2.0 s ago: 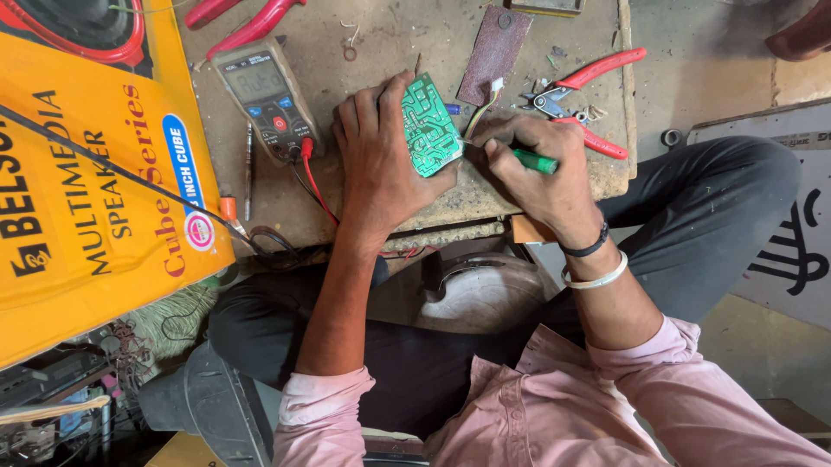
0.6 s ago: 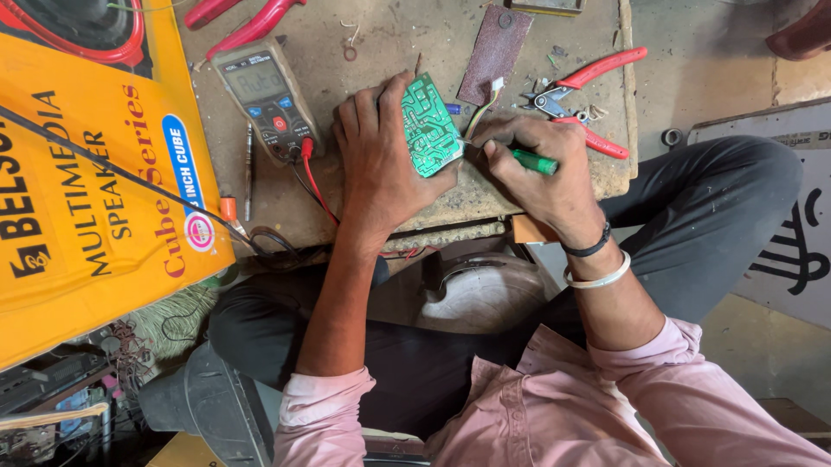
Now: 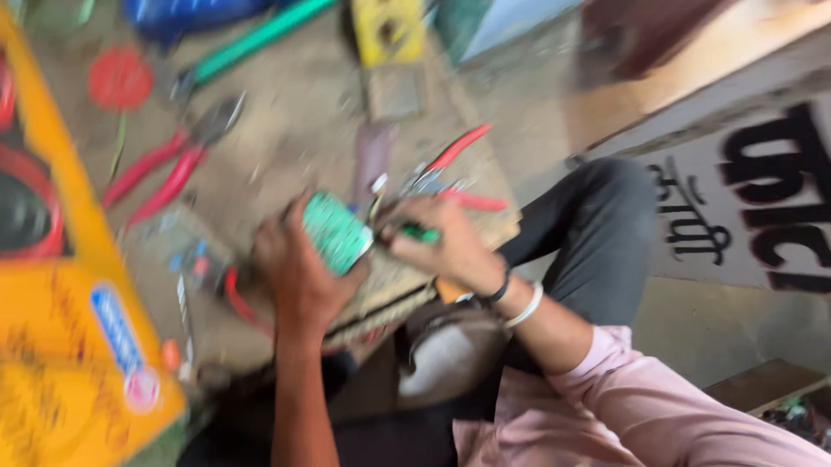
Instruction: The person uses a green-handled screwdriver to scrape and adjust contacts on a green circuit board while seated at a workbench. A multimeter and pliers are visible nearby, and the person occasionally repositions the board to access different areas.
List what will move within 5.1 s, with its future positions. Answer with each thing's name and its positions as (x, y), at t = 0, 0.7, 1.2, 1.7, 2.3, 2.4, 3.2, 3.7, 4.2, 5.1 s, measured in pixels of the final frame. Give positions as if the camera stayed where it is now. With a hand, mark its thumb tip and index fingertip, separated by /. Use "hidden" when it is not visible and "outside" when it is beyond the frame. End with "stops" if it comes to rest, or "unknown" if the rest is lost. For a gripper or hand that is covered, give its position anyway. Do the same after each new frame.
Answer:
left hand: (365, 257)/(309, 190) (370, 253)/(311, 191) (366, 257)/(307, 197) (365, 246)/(299, 193) (360, 244)/(294, 188) stops
right hand: (392, 241)/(384, 229) (398, 240)/(393, 228) (389, 244)/(380, 228) (390, 230)/(382, 222) (388, 230)/(381, 222) (390, 227)/(382, 220) (390, 220)/(386, 220) stops

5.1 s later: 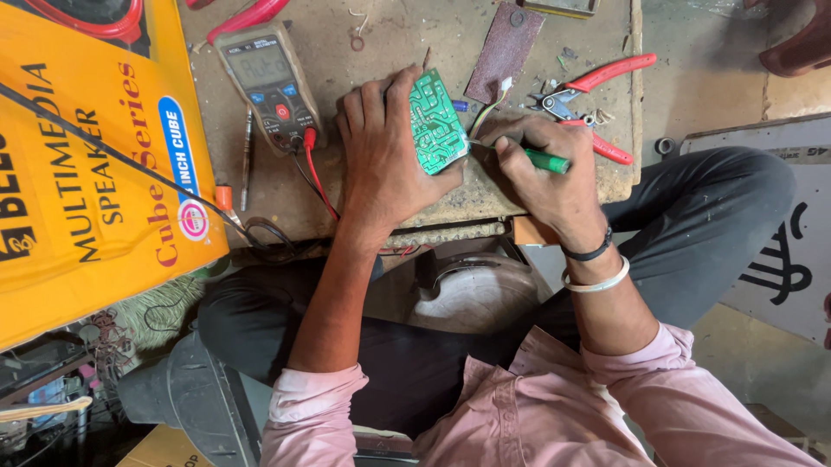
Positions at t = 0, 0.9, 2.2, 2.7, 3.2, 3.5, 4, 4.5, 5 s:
green-handled screwdriver: (536, 157) (534, 156) (508, 175) (567, 144) (518, 155) (518, 160) (523, 151) (520, 163) (524, 173)
left hand: (455, 160)/(413, 65) (456, 161)/(412, 63) (459, 159)/(406, 66) (457, 156)/(404, 64) (464, 167)/(421, 67) (463, 172)/(429, 72) (464, 170)/(418, 68) (461, 168)/(412, 71) (466, 180)/(431, 78)
right hand: (505, 143)/(499, 144) (503, 144)/(493, 139) (493, 167)/(485, 157) (531, 138)/(534, 130) (466, 162)/(496, 139) (478, 153)/(501, 144) (485, 148)/(504, 132) (483, 151)/(496, 141) (493, 174)/(507, 142)

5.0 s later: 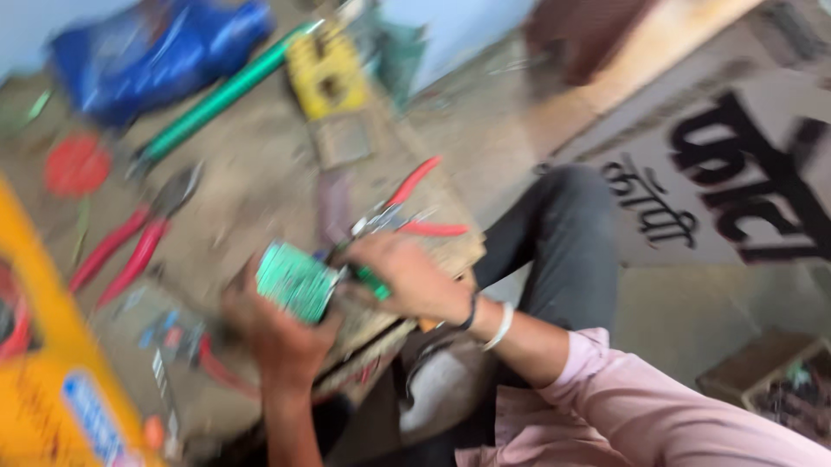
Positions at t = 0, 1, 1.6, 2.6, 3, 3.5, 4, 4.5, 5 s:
green circuit board: (296, 282) (300, 291) (322, 298) (320, 289) (310, 285) (318, 287) (302, 289) (299, 283) (295, 282)
green-handled screwdriver: (367, 278) (379, 261) (388, 269) (397, 242) (382, 276) (396, 266) (369, 268) (377, 263) (379, 266)
left hand: (339, 300)/(259, 255) (284, 302)/(271, 286) (302, 298)/(292, 294) (290, 279)/(275, 289) (336, 281)/(285, 261) (350, 293)/(291, 258) (331, 299)/(272, 266) (328, 294)/(268, 263) (325, 288)/(264, 262)
right hand: (346, 291)/(340, 265) (358, 286)/(351, 251) (360, 282)/(369, 263) (366, 257)/(376, 230) (354, 289)/(352, 267) (363, 270)/(341, 254) (343, 278)/(340, 263) (348, 270)/(351, 261) (350, 274)/(347, 268)

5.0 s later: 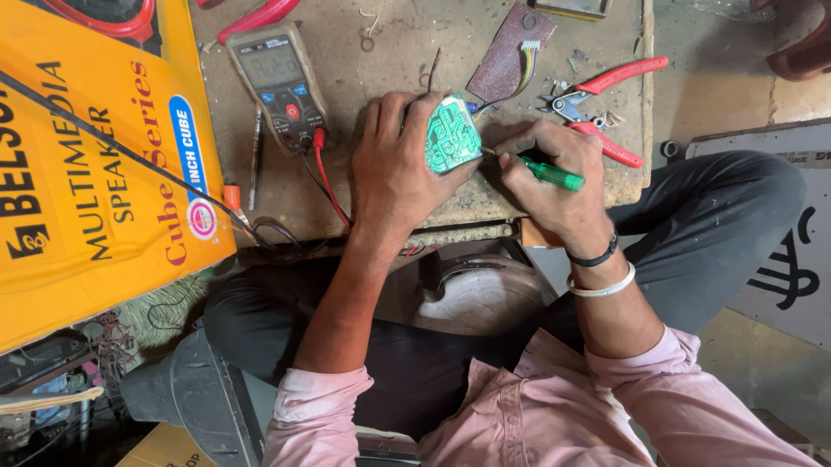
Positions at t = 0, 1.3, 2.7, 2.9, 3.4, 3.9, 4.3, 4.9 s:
green circuit board: (452, 135) (450, 111) (456, 106) (450, 105) (446, 102) (445, 105) stops
green-handled screwdriver: (545, 170) (536, 152) (522, 162) (515, 168) (496, 175) (493, 179) (492, 185) (486, 182)
left hand: (470, 160)/(441, 92) (437, 140)/(425, 73) (462, 160)/(431, 61) (457, 153)/(429, 60) (451, 154)/(424, 55) (449, 158)/(422, 65) stops
right hand: (507, 161)/(510, 153) (500, 137)/(507, 120) (481, 165)/(494, 152) (494, 174)/(487, 150) (472, 174)/(465, 154) (472, 177)/(465, 163) (469, 180)/(461, 166) (457, 175)/(454, 164)

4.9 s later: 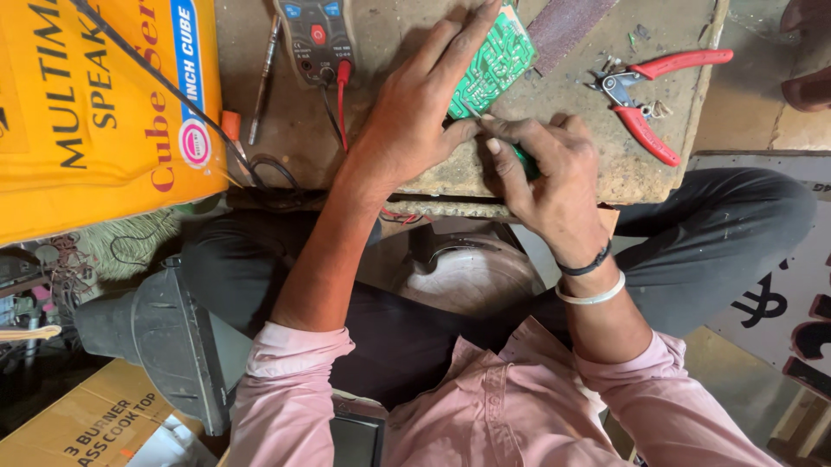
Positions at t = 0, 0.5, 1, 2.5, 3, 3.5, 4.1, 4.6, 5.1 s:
green circuit board: (492, 62) (495, 62) (491, 67) (485, 63) (485, 65) (484, 54) (487, 48) (482, 50) (469, 53)
left hand: (486, 125)/(486, 6) (483, 125)/(489, 9) (480, 127)/(484, 7) (477, 119)/(476, 7) (474, 124)/(475, 9) (472, 118)/outside (478, 123)/outside (476, 117)/(455, 4) (484, 107)/outside

